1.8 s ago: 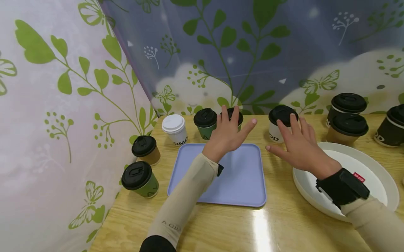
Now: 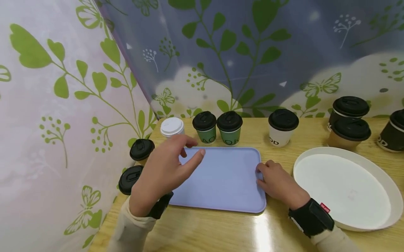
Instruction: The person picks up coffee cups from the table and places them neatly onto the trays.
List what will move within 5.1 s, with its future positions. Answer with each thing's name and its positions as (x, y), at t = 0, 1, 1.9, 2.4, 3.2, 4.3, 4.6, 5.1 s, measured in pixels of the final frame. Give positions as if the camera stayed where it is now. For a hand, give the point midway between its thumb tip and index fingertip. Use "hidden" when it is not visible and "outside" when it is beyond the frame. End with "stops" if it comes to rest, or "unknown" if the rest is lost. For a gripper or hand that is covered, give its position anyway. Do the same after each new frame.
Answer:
green paper cup with black lid: (131, 181) (131, 181) (131, 181) (148, 181) (151, 181) (161, 174) (169, 172) (180, 169)
left hand: (201, 148) (151, 167) (150, 171) (149, 169) (151, 169) (160, 161) (169, 160) (180, 158)

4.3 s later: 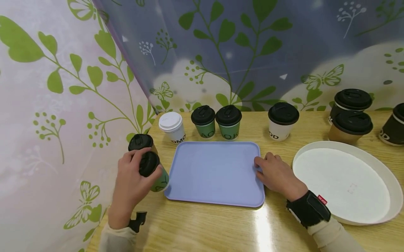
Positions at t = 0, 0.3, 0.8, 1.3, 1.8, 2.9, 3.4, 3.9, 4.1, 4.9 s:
green paper cup with black lid: (154, 172) (162, 170) (172, 167) (181, 165) (187, 167) (192, 170) (195, 165) (198, 164) (198, 162) (200, 159)
left hand: (158, 157) (167, 156) (178, 154) (186, 152) (192, 154) (198, 157) (201, 153) (205, 151) (205, 149) (206, 146)

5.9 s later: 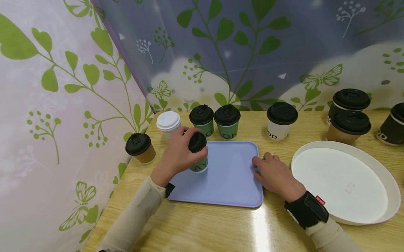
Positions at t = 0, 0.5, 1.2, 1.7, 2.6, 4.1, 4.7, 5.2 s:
green paper cup with black lid: (198, 152) (189, 151) (184, 150) (187, 148) (182, 147) (180, 143) stops
left hand: (204, 140) (195, 138) (190, 138) (193, 135) (187, 134) stops

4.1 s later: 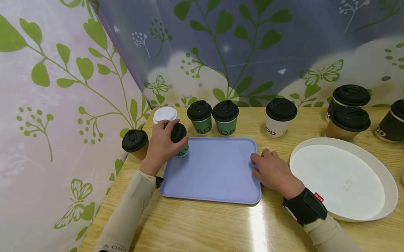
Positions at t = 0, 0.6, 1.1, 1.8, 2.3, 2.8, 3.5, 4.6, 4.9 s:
left hand: (184, 129) (184, 129) (184, 128) (181, 127) (161, 127) (144, 132) (144, 136) (146, 132) (147, 133)

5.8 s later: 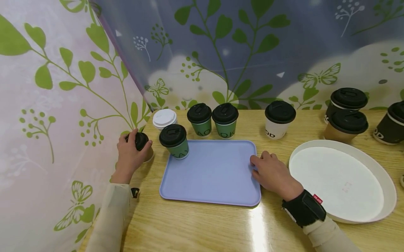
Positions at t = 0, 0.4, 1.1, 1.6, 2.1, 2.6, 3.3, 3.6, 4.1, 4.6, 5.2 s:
brown paper cup with black lid: (141, 147) (142, 149) (143, 156) (146, 160) (156, 165) (164, 166) (167, 166) (167, 167) (169, 169) (171, 170) (172, 171)
left hand: (147, 135) (147, 136) (146, 143) (150, 147) (162, 151) (170, 153) (173, 153) (173, 154) unknown

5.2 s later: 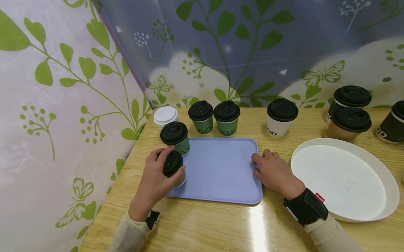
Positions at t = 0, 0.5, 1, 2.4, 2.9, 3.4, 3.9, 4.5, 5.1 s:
left hand: (181, 157) (182, 158) (183, 159) (169, 149) (160, 133) (159, 121) (160, 111) (168, 105) (171, 105)

